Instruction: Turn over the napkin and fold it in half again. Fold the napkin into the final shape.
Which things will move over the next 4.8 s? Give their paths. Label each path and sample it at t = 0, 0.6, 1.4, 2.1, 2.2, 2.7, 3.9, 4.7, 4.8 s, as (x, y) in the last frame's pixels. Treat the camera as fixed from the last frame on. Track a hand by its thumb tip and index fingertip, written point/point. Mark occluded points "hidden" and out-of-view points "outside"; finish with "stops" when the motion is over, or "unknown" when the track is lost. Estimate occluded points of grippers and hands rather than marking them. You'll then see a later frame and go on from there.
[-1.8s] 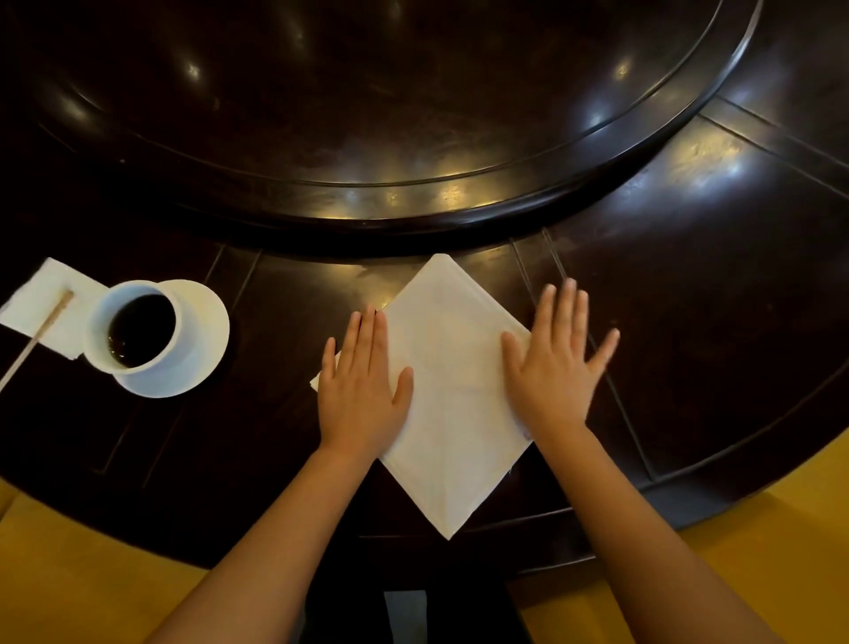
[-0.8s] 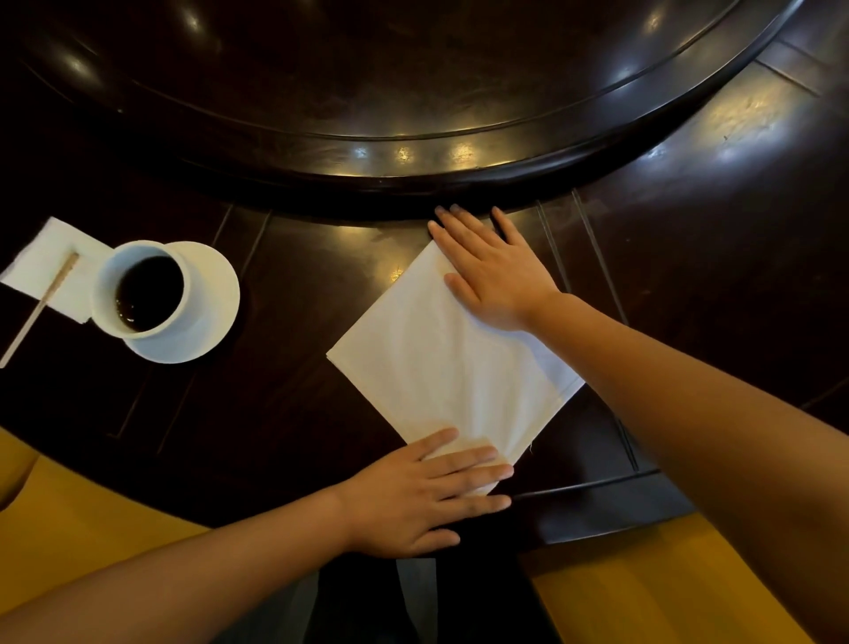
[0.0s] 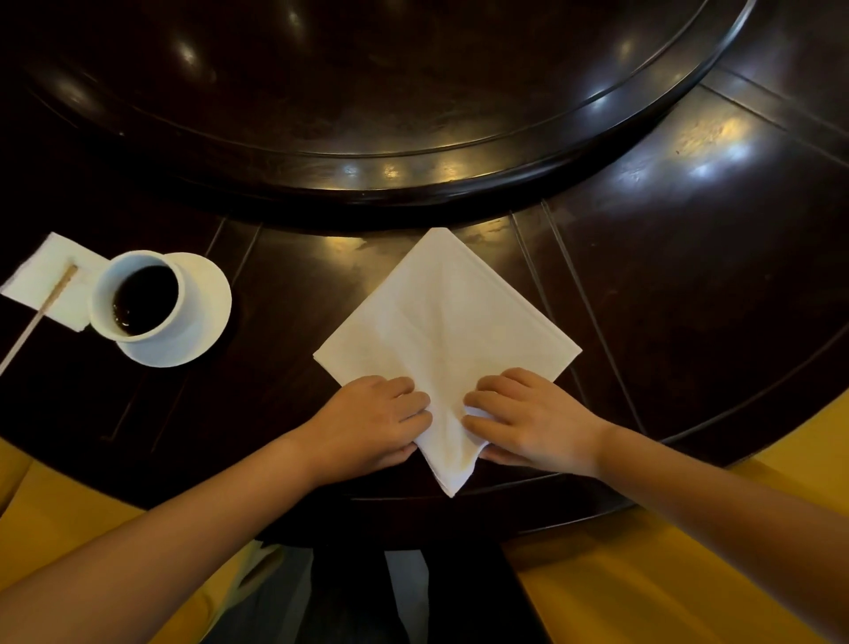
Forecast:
white cloth napkin: (446, 352) (446, 353) (434, 322) (436, 332) (435, 332) (438, 337) (434, 333) (433, 326) (441, 338)
left hand: (410, 440)/(414, 422) (383, 411)/(397, 402) (368, 335)/(368, 314) (447, 322)/(452, 270) (450, 323)/(456, 273) (445, 323)/(450, 275) (373, 375)/(356, 324) (452, 355)/(446, 296) (461, 364)/(443, 307)
right hand: (478, 447)/(475, 422) (506, 412)/(499, 407) (500, 329)/(500, 323) (494, 315)/(504, 321) (499, 308)/(508, 288) (459, 342)/(476, 294) (414, 315)/(406, 267) (468, 297)/(466, 248) (464, 300)/(459, 252)

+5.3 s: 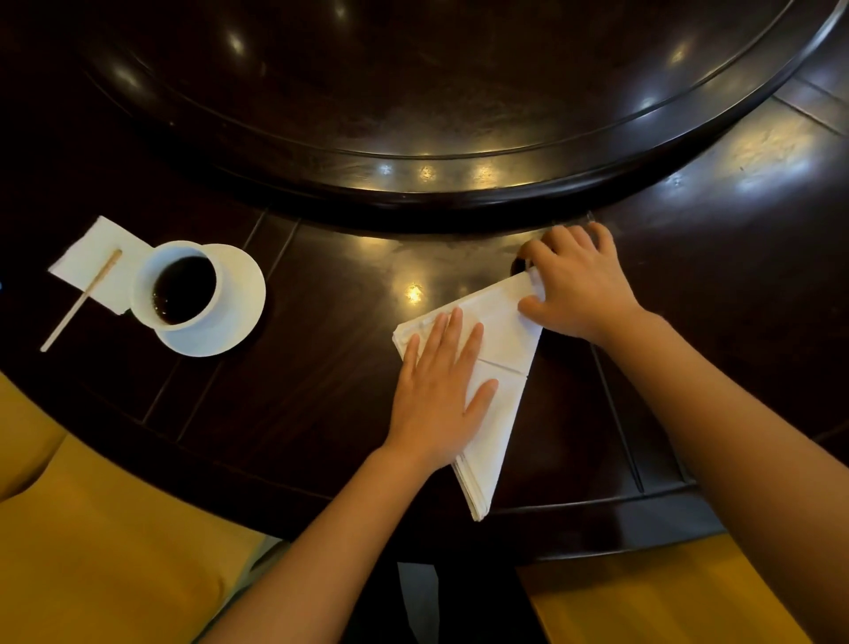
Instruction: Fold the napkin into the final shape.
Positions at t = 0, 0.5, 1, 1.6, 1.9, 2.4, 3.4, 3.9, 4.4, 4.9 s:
white cloth napkin: (478, 360) (478, 358) (476, 394) (463, 404) (457, 407) (457, 404) (458, 405) (454, 404) (444, 397) (435, 385)
left hand: (483, 365)/(467, 311) (402, 316)/(440, 358) (424, 344)/(437, 356) (419, 336)/(412, 344) (406, 342)/(404, 351) (406, 330)/(399, 343) (456, 349)/(453, 301) (455, 385)/(439, 332) (450, 448)/(435, 395) (438, 474)/(437, 404)
right hand: (521, 294)/(528, 255) (532, 278)/(536, 261) (530, 371)/(531, 362) (478, 487)/(474, 477) (453, 509)/(455, 498) (439, 497)/(441, 469) (456, 526)/(447, 463) (469, 404)/(469, 354) (470, 406)/(471, 353) (464, 415)/(431, 371)

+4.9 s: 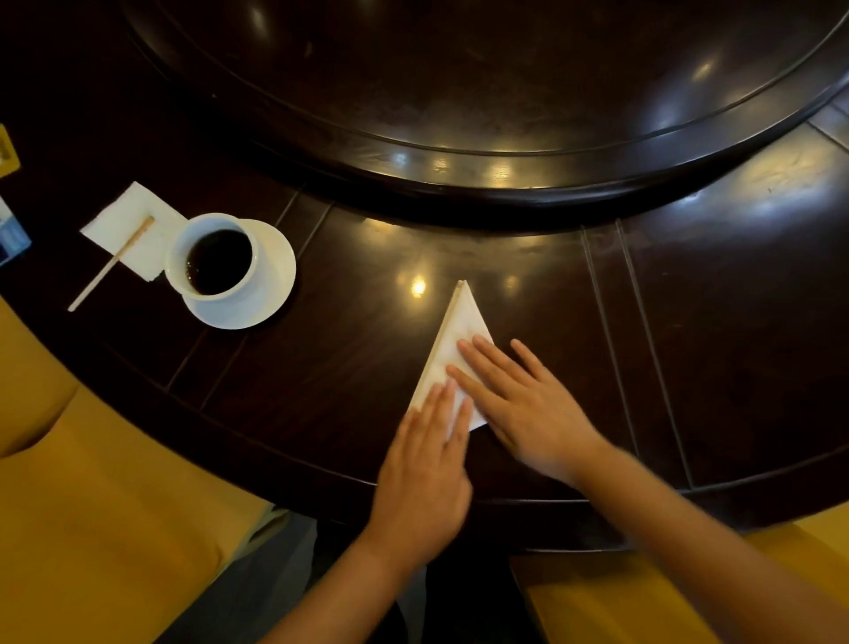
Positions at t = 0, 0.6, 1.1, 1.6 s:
white cloth napkin: (456, 376) (433, 373) (355, 334) (334, 321)
left hand: (453, 462)/(457, 395) (460, 455)/(448, 398) (384, 400)/(370, 356) (366, 392)/(354, 346)
right hand: (483, 408)/(454, 362) (466, 396)/(446, 359) (387, 349)/(364, 315) (369, 342)/(346, 309)

